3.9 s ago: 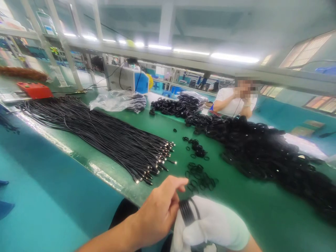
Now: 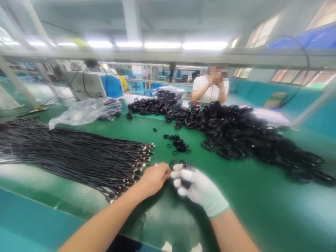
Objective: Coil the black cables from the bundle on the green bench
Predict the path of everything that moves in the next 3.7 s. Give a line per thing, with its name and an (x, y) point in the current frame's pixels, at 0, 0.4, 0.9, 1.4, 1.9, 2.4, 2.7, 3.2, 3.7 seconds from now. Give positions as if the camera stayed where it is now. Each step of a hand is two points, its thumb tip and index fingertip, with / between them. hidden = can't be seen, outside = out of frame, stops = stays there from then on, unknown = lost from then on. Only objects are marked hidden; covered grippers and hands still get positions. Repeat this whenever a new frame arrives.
black cable: (187, 176) (182, 175) (179, 184) (170, 185) (170, 185) (176, 183) (169, 181) (164, 188) (162, 186)
small black rubber band: hidden (169, 183) (167, 197) (168, 199) (163, 188) hidden hidden hidden hidden
left hand: (168, 175)/(169, 178) (170, 177)/(167, 184) (158, 202)/(159, 203) (166, 209)/(173, 180) (156, 189)/(160, 197) (161, 170)/(163, 167) (168, 183)/(168, 178) (156, 181)/(167, 175) (155, 178)/(165, 174)
right hand: (180, 172)/(177, 167) (173, 177)/(173, 170) (171, 205)/(165, 188) (163, 202)/(170, 167) (165, 199)/(161, 180) (170, 200)/(163, 174) (162, 187)/(161, 172) (164, 198)/(156, 182) (160, 197)/(154, 178)

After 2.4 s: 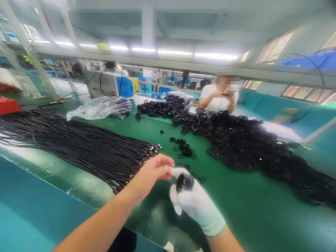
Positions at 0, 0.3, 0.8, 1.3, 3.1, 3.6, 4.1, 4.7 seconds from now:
black cable: (184, 183) (177, 181) (172, 187) (170, 185) hidden hidden hidden hidden
black cable: hidden hidden hidden hidden hidden (108, 166) (129, 150) (176, 186)
left hand: (171, 169)/(173, 166) (176, 182)/(175, 178) (163, 179)/(174, 175) (163, 176)/(172, 174) (89, 164)/(94, 164) (102, 167)/(101, 171) (120, 146)/(129, 146) (174, 173)/(172, 182)
right hand: (178, 198)/(172, 173) (168, 186)/(169, 171) (172, 195)/(164, 180) (169, 193)/(163, 176) unknown

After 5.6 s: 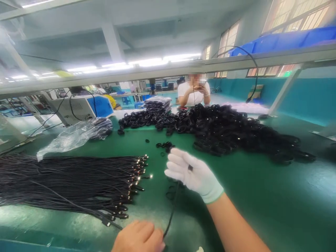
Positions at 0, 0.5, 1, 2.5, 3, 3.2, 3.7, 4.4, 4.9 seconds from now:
black cable: (173, 209) (159, 199) (170, 189) (158, 223) (165, 192) (160, 202) (152, 218) (162, 192) (150, 219)
right hand: (183, 154)/(175, 154) (156, 202)/(139, 208) (169, 166)/(168, 170) unknown

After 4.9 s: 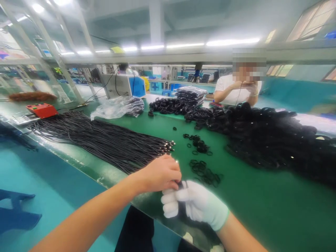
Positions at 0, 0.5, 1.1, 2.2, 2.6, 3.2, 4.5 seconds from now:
black cable: (182, 196) (187, 200) (185, 191) (182, 204) (184, 190) (185, 187) (191, 187)
left hand: (180, 186)/(174, 184) (180, 183)/(180, 183) (179, 191)/(181, 185) (176, 191)/(189, 193) (176, 181)/(189, 184) (179, 179)/(181, 175) (183, 175)/(182, 171)
right hand: (179, 198)/(170, 193) (188, 196)/(174, 196) (183, 204)/(175, 215) (203, 196)/(188, 184) (174, 210)/(168, 181) (179, 188)/(171, 187) (185, 184)/(177, 184)

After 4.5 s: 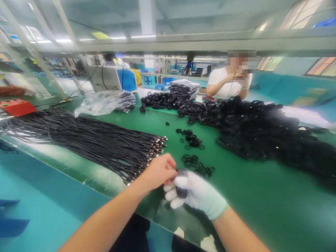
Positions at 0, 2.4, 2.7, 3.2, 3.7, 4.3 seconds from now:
black cable: (182, 184) (180, 175) (183, 170) (192, 172) (183, 173) (176, 169)
small black rubber band: hidden (184, 189) (180, 180) hidden hidden hidden
left hand: (174, 172)/(174, 168) (180, 195)/(183, 173) (175, 181)/(177, 177) (179, 165)/(180, 160) (178, 167)/(187, 157) (178, 173)/(174, 175)
right hand: (175, 182)/(168, 181) (174, 188)/(179, 157) (180, 179)/(177, 162) (188, 187)/(179, 163) (188, 160)/(174, 169) (176, 182)/(170, 164)

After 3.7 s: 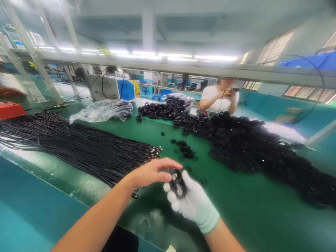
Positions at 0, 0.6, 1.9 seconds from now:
black cable: (178, 183) (171, 179) (180, 179)
left hand: (173, 178)/(182, 168) (173, 184)/(168, 186) (164, 163)/(165, 161)
right hand: (183, 170)/(169, 179) (170, 193)/(165, 175) (186, 177)/(171, 172)

